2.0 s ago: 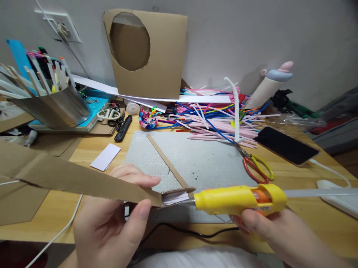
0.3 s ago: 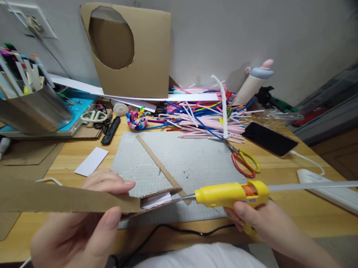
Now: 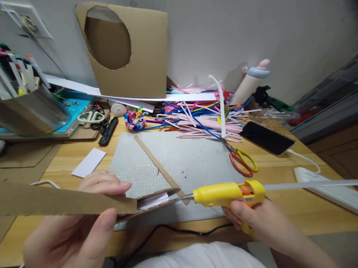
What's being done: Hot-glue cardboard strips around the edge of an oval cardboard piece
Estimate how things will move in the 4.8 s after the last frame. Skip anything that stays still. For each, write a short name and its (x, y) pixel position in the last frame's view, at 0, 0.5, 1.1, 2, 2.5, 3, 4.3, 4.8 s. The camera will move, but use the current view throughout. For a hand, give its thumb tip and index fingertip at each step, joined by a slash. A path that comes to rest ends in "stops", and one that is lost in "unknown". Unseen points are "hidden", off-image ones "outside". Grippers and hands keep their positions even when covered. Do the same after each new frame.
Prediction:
yellow hot glue gun: (235, 194) (234, 194) (233, 194) (229, 180) (212, 168) (207, 166) stops
oval cardboard piece with edge strip: (126, 205) (126, 206) (125, 206) (126, 207) (130, 210) (135, 225) (138, 209) (138, 216)
left hand: (112, 206)/(120, 190) (111, 206)/(119, 191) (112, 207)/(119, 191) (112, 204)/(121, 189) (105, 204)/(99, 175) (114, 200)/(143, 201) (120, 218)/(113, 197) (129, 216)/(125, 199)
right hand: (225, 197)/(238, 220) (224, 197)/(237, 218) (222, 197)/(235, 217) (219, 181)/(224, 197) (213, 172)/(217, 181) (223, 235)/(189, 243) (206, 195)/(180, 196) (207, 199)/(182, 205)

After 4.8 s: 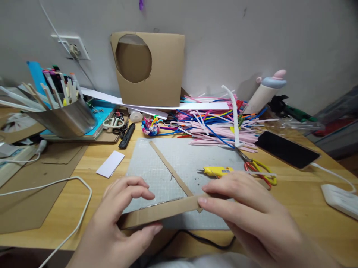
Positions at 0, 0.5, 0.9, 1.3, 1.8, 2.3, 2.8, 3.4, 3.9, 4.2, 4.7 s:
oval cardboard piece with edge strip: (161, 213) (162, 217) (163, 218) (161, 217) (160, 220) (160, 217) (159, 217) (159, 218) (159, 219) (159, 219) (161, 222)
left hand: (151, 213)/(148, 197) (152, 216)/(151, 214) (154, 217)/(153, 215) (152, 215)/(151, 216) (150, 216)/(152, 218) (150, 213)/(150, 214) (150, 214)/(149, 215) (149, 214)/(149, 213) (150, 216)/(150, 215) (148, 216)/(150, 218) (151, 218)/(150, 221)
right hand: (226, 203)/(202, 207) (222, 213)/(197, 214) (224, 215)/(199, 217) (215, 209)/(189, 212) (210, 211)/(190, 211) (208, 209)/(195, 213) (204, 207)/(191, 211) (195, 215)/(189, 211) (178, 223)/(177, 204) (176, 220)/(176, 210) (178, 229)/(179, 211)

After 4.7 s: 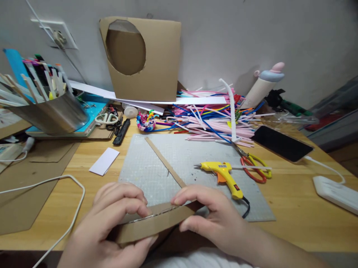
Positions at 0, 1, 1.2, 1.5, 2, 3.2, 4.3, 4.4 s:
oval cardboard piece with edge strip: (157, 221) (154, 218) (154, 218) (154, 219) (154, 218) (156, 209) (160, 207) (159, 207)
left hand: (146, 217)/(145, 221) (141, 216)/(140, 215) (140, 217)/(139, 216) (141, 217)/(140, 216) (140, 216)/(140, 214) (153, 241)/(137, 197) (125, 229)/(132, 230) (120, 221)/(124, 229)
right hand: (174, 227)/(175, 208) (191, 209)/(184, 201) (191, 209)/(184, 201) (188, 211)/(183, 205) (186, 210)/(182, 204) (200, 211)/(177, 206) stops

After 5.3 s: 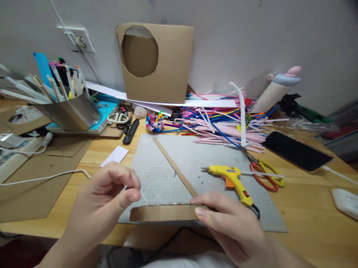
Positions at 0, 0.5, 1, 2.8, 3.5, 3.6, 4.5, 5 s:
oval cardboard piece with edge strip: (169, 214) (170, 214) (170, 215) (171, 214) (170, 213) (170, 213) (170, 228) (175, 228)
left hand: (140, 191)/(130, 191) (136, 189)/(157, 181) (148, 193)/(132, 202) (130, 187)/(125, 193) (129, 167)/(132, 164) (131, 163)/(132, 160) (156, 231)/(160, 260) (158, 230)/(177, 252)
right hand: (212, 218)/(192, 215) (211, 218)/(191, 215) (211, 219)/(192, 216) (212, 218)/(193, 214) (213, 218)/(194, 214) (213, 218)/(194, 214) (198, 240)/(188, 218) (218, 254)/(198, 239)

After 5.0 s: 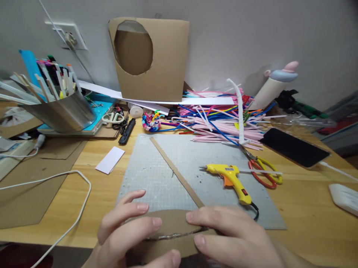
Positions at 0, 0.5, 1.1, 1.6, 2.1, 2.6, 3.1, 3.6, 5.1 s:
oval cardboard piece with edge strip: (171, 234) (174, 234) (170, 230) (170, 225) (170, 225) (169, 225) (165, 224) (166, 214) (139, 201)
right hand: (216, 261)/(195, 245) outside/(201, 254) (216, 256)/(197, 243) (213, 233)/(196, 233) (211, 230)/(196, 236) (212, 236)/(195, 236) (207, 229)/(195, 233) (203, 226)/(189, 229) (177, 184)/(171, 191)

